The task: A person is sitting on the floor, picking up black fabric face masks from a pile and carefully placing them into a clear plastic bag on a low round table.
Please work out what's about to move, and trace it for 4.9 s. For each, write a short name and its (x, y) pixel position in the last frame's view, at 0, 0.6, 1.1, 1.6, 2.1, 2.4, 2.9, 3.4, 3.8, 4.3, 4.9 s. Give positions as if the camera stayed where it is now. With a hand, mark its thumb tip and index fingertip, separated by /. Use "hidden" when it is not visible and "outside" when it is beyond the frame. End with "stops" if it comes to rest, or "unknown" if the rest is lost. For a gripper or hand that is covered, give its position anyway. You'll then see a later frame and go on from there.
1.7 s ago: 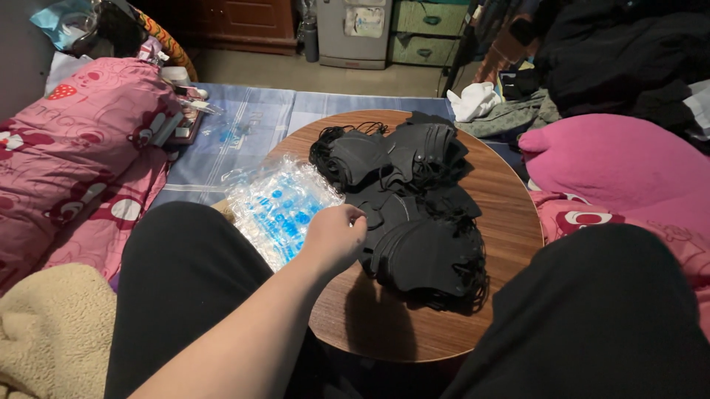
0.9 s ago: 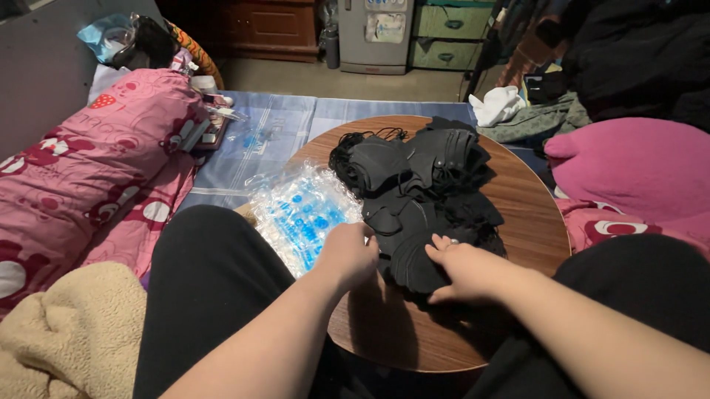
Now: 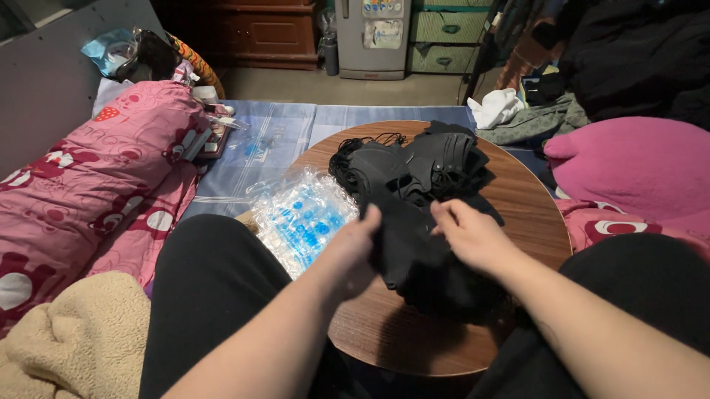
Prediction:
stack of black face masks: (399, 238) (363, 213) (376, 218) (405, 235) (418, 243) (403, 231) (359, 210) (353, 205) (411, 234) (422, 243) (425, 245)
black face mask: hidden (434, 268) (440, 245) (423, 238) hidden hidden hidden hidden hidden hidden hidden
black face mask: hidden hidden hidden hidden hidden hidden (430, 265) (459, 253) (425, 240) (431, 246) hidden
left hand: (378, 196)/(382, 213) (345, 189)/(356, 199) (374, 195)/(381, 200) (377, 183)/(423, 210) (411, 211)/(419, 225) (400, 206)/(406, 221) (341, 190)/(357, 201) (343, 186)/(352, 200) (386, 195)/(410, 218) (417, 199)/(423, 231) (422, 210)/(421, 238)
right hand: (430, 212)/(434, 220) (434, 306)/(430, 248) (447, 206)/(443, 206) (426, 201)/(435, 199) (427, 196)/(426, 193) (425, 207)/(419, 197) (426, 299)/(427, 241) (446, 223)/(442, 221) (425, 204)/(429, 203) (423, 198)/(428, 199) (427, 194)/(430, 199)

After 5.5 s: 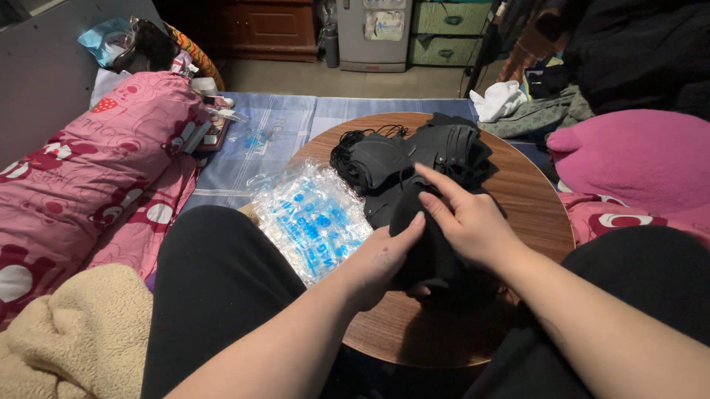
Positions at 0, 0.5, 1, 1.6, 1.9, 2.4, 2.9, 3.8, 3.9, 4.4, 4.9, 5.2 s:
stack of black face masks: (426, 242) (409, 227) (368, 205) (366, 204) (388, 214) (428, 238) (430, 241) (419, 233) (425, 245) (376, 212) (364, 201) (365, 201)
black face mask: hidden hidden (434, 263) (458, 268) (431, 230) (437, 238) hidden hidden hidden hidden hidden hidden
left hand: (431, 207)/(427, 236) (399, 199)/(393, 219) (355, 183)/(364, 198) (355, 187)/(363, 202) (398, 199)/(398, 214) (378, 181)/(436, 209) (413, 189)/(437, 218) (419, 210)/(424, 220) (430, 221)/(429, 228) (366, 185)/(368, 205) (350, 183)/(363, 198) (352, 183)/(365, 199)
right hand: (427, 198)/(416, 169) (427, 209)/(427, 183) (422, 295)/(435, 236) (441, 242)/(441, 245) (437, 196)/(436, 197) (426, 202)/(428, 183) (422, 200)/(425, 183) (424, 198)/(414, 169) (416, 202)/(410, 162) (429, 209)/(442, 186) (421, 289)/(428, 244) (419, 286)/(427, 245)

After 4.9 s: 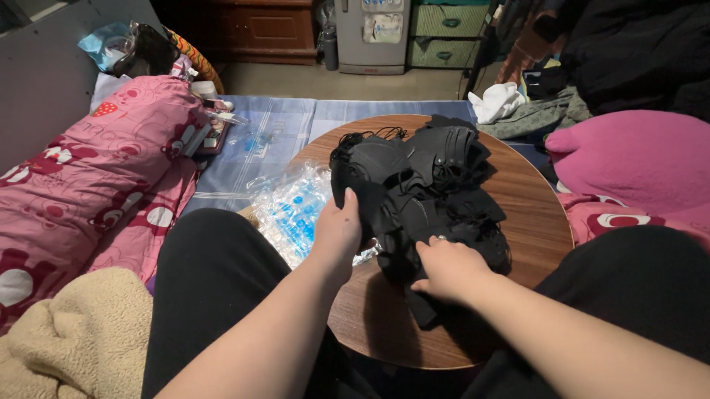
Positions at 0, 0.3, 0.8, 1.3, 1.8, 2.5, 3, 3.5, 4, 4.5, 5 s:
stack of black face masks: (361, 203) (362, 203) (361, 204) (362, 204) (363, 204) (345, 198) (376, 209) (407, 222) (414, 224) (418, 236) (406, 226)
black face mask: hidden hidden (430, 289) (435, 289) (429, 289) (447, 263) (424, 201) (424, 222) hidden hidden hidden
left hand: (346, 185)/(359, 200) (348, 185)/(362, 201) (348, 188)/(362, 205) (348, 187)/(363, 204) (349, 188)/(363, 206) (329, 184)/(344, 198) (379, 186)/(399, 205) (399, 179)/(406, 206) (402, 201)/(404, 214) (426, 231)/(419, 249) (392, 210)/(401, 215)
right hand: (418, 291)/(425, 245) (417, 287)/(424, 246) (461, 320)/(412, 246) (451, 310)/(433, 254) (446, 305)/(419, 255) (452, 237)/(430, 220) (456, 205)/(456, 206) (443, 223)/(440, 222) (445, 187)/(437, 181) (418, 206)/(412, 190) (430, 190)/(424, 166)

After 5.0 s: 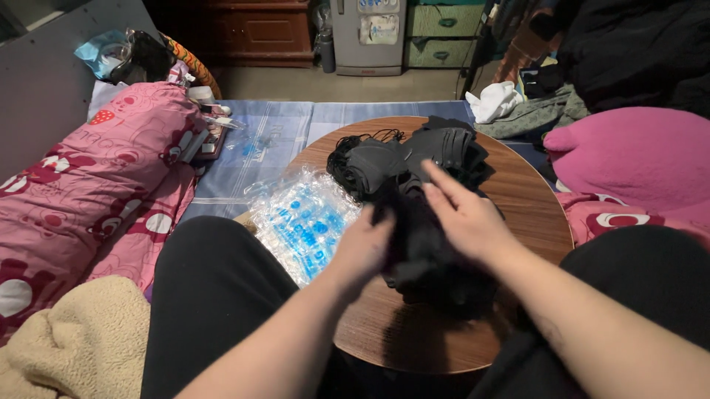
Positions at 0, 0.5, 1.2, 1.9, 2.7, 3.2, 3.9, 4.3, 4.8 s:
stack of black face masks: (403, 227) (342, 204) (344, 199) (406, 229) (403, 230) (376, 219) (366, 214) (373, 217) (372, 217)
black face mask: hidden (421, 264) (448, 259) (417, 229) hidden hidden hidden hidden hidden
left hand: (389, 211)/(398, 216) (323, 185)/(330, 198) (327, 181)/(332, 193) (357, 173)/(413, 203) (392, 198)/(400, 218) (358, 181)/(371, 208) (352, 179)/(360, 202) (353, 189)/(362, 211) (354, 189)/(367, 212)
right hand: (426, 190)/(421, 166) (409, 295)/(424, 238) (435, 226)/(424, 217) (409, 204)/(415, 201) (406, 210)/(403, 188) (415, 212)/(420, 203) (423, 269)/(419, 248) (422, 255)/(418, 252) (420, 261)/(418, 254)

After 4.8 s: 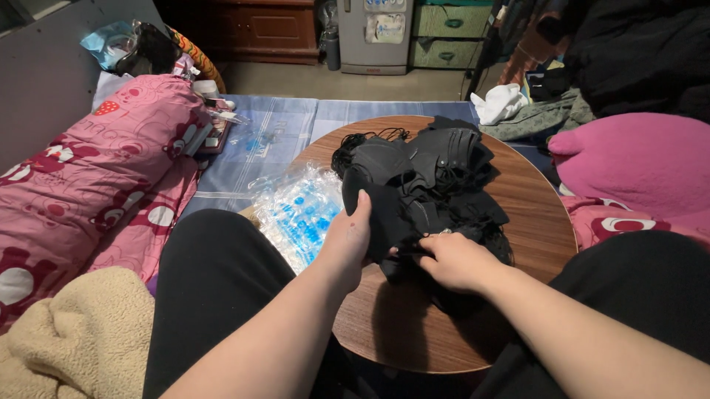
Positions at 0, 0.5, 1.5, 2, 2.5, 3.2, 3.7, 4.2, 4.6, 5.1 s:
stack of black face masks: (378, 215) (382, 221) (365, 207) (375, 211) (415, 228) (412, 236) (419, 241) (427, 220) (425, 220) (420, 253)
black face mask: hidden hidden (443, 274) (419, 219) (421, 230) hidden hidden hidden hidden hidden
clear plastic bag with blue print: hidden hidden hidden hidden (308, 220) (308, 220) (308, 220) (317, 221) (316, 221) (346, 220)
left hand: (361, 187)/(373, 210) (369, 189)/(377, 215) (349, 179)/(356, 198) (381, 180)/(387, 201) (365, 173)/(415, 208) (412, 196)/(421, 220) (420, 208)/(413, 248) (344, 273)/(332, 263) (353, 254)/(339, 263) (397, 236)/(389, 235)
right hand: (425, 261)/(422, 254) (423, 263)/(422, 252) (422, 252)/(416, 247) (426, 195)/(428, 194) (413, 202)/(421, 203) (411, 208)/(412, 188) (419, 216)/(423, 207) (436, 192)/(442, 190) (434, 195)/(442, 193) (421, 211)/(420, 218)

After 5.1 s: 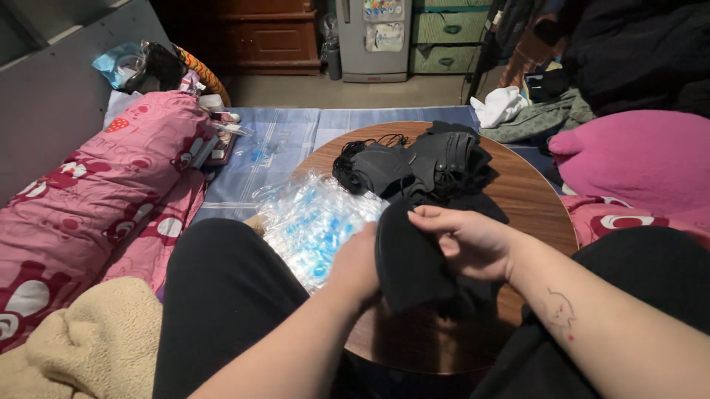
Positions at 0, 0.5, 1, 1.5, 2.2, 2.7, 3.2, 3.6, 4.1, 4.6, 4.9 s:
stack of black face masks: (415, 258) (425, 248) (419, 270) (451, 210) (438, 238) (455, 256) (408, 249) (412, 249) (428, 246) (428, 235) (428, 237)
clear plastic bag with blue print: (338, 227) (374, 218) (374, 220) (401, 181) (392, 184) (388, 194) (382, 187) (399, 202) (401, 204) (413, 206) (411, 210)
left hand: (392, 242)/(384, 240) (390, 245)/(374, 240) (370, 235)/(372, 250) (277, 198)/(297, 212) (343, 184)/(358, 194) (341, 174)/(364, 176) (361, 185)/(380, 191) (373, 197)/(389, 185) (396, 214)/(413, 196) (389, 210)/(409, 197) (393, 215)/(415, 202)
right hand: (415, 216)/(413, 223) (428, 208)/(432, 214) (409, 230)/(411, 234) (461, 162)/(456, 165) (429, 192)/(434, 197) (436, 209)/(438, 215) (409, 223)/(412, 219) (409, 216)/(411, 217) (425, 209)/(423, 214) (428, 201)/(424, 209) (434, 210)/(432, 206)

